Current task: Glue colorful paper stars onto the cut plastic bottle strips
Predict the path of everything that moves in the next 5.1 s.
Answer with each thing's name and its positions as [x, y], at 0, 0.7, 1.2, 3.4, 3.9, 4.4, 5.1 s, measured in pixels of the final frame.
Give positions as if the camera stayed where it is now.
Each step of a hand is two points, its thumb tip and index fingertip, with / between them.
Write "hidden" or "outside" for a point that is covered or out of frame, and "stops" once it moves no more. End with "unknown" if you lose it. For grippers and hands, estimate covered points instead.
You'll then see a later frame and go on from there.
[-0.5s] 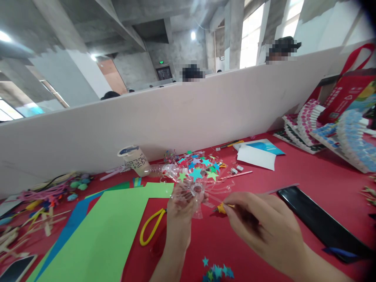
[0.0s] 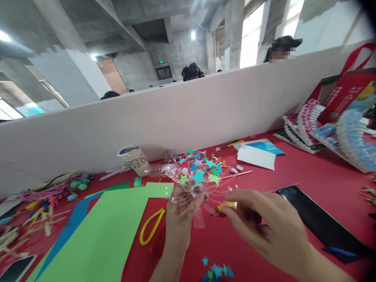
cut plastic bottle decorated with stars: [199, 183] [197, 183] [198, 183] [192, 181] [190, 183] [195, 182] [194, 182]
left hand: [203, 194]/[196, 190] [202, 193]/[193, 187] [201, 196]/[188, 185] [198, 195]/[190, 187] [182, 188]/[186, 183] [181, 191]/[184, 185] [188, 192]/[188, 191]
right hand: [231, 209]/[230, 205] [239, 213]/[230, 211] [231, 215]/[220, 205] [240, 205]/[234, 206] [236, 216]/[227, 211] [230, 212]/[219, 200] [236, 212]/[228, 211]

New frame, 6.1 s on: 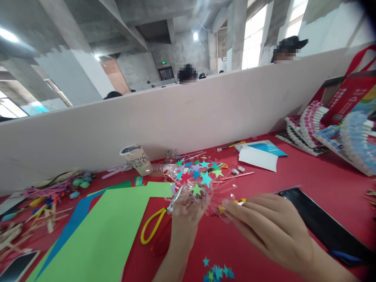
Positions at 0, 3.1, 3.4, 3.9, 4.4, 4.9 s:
right hand: [237, 217]/[225, 207] [227, 216]/[215, 203] [230, 214]/[222, 212] [228, 215]/[219, 202] [233, 214]/[229, 214] [230, 212]/[226, 210]

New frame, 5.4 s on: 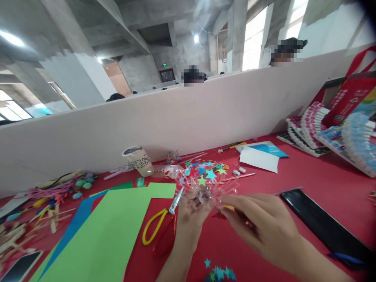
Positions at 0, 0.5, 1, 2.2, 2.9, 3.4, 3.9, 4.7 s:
right hand: [230, 212]/[221, 204] [230, 207]/[226, 209] [231, 205]/[227, 204] [225, 209]/[217, 199] [222, 210]/[218, 208] [222, 209]/[218, 213] [223, 211]/[217, 210] [224, 207]/[215, 199]

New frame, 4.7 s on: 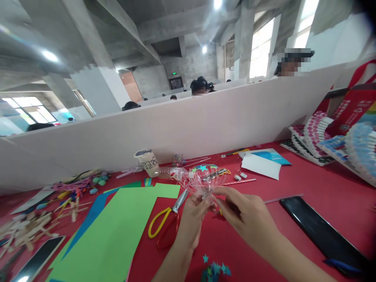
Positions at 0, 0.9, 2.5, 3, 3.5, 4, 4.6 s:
cut plastic bottle decorated with stars: [205, 183] [195, 204] [189, 190] [191, 189] [197, 191] [197, 194] [196, 195]
left hand: [212, 194]/[214, 196] [198, 219]/[197, 222] [194, 206]/[188, 203] [195, 205]/[187, 197] [195, 204]/[189, 196] [192, 205]/[187, 195] [195, 205]/[187, 198]

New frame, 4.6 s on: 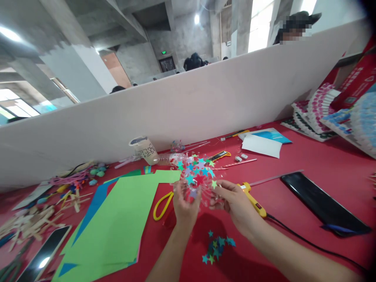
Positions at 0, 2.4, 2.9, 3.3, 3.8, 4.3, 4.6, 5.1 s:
cut plastic bottle decorated with stars: [197, 178] [196, 192] [196, 191] [198, 190] [199, 192] [203, 192] stops
right hand: [213, 186]/[212, 189] [217, 182]/[216, 176] [213, 184]/[212, 179] [211, 192]/[208, 183] [215, 197]/[211, 186] [232, 205]/[221, 187] [236, 199]/[229, 192] [228, 252]/[223, 248]

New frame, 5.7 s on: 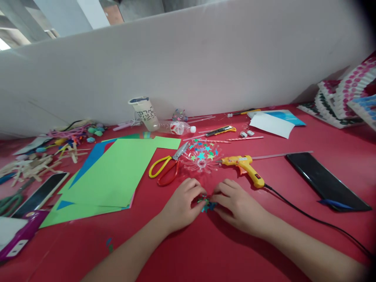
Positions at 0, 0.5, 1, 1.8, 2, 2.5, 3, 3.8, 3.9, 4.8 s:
yellow hot glue gun: [244, 165] [244, 165] [244, 165] [244, 165] [244, 165] [242, 164] [256, 150] [241, 190] [238, 194] [252, 189]
light blue paper star: hidden hidden [213, 197] [217, 193] [216, 195] [207, 186] [205, 187] [218, 200] [220, 202] [207, 186]
left hand: [205, 200]/[207, 198] [201, 209]/[202, 199] [213, 197]/[215, 200] [217, 194]/[215, 198] [214, 190]/[218, 204] [207, 187]/[207, 194] [207, 188]/[205, 195] [215, 198]/[216, 205] [218, 202]/[220, 207] [205, 186]/[205, 187]
right hand: [216, 207]/[210, 205] [206, 207]/[206, 208] [223, 204]/[215, 205] [224, 193]/[223, 199] [222, 199]/[219, 204] [244, 168]/[255, 172] [257, 158]/[255, 159] [229, 198]/[231, 198] [229, 201]/[229, 202] [232, 194]/[238, 196]

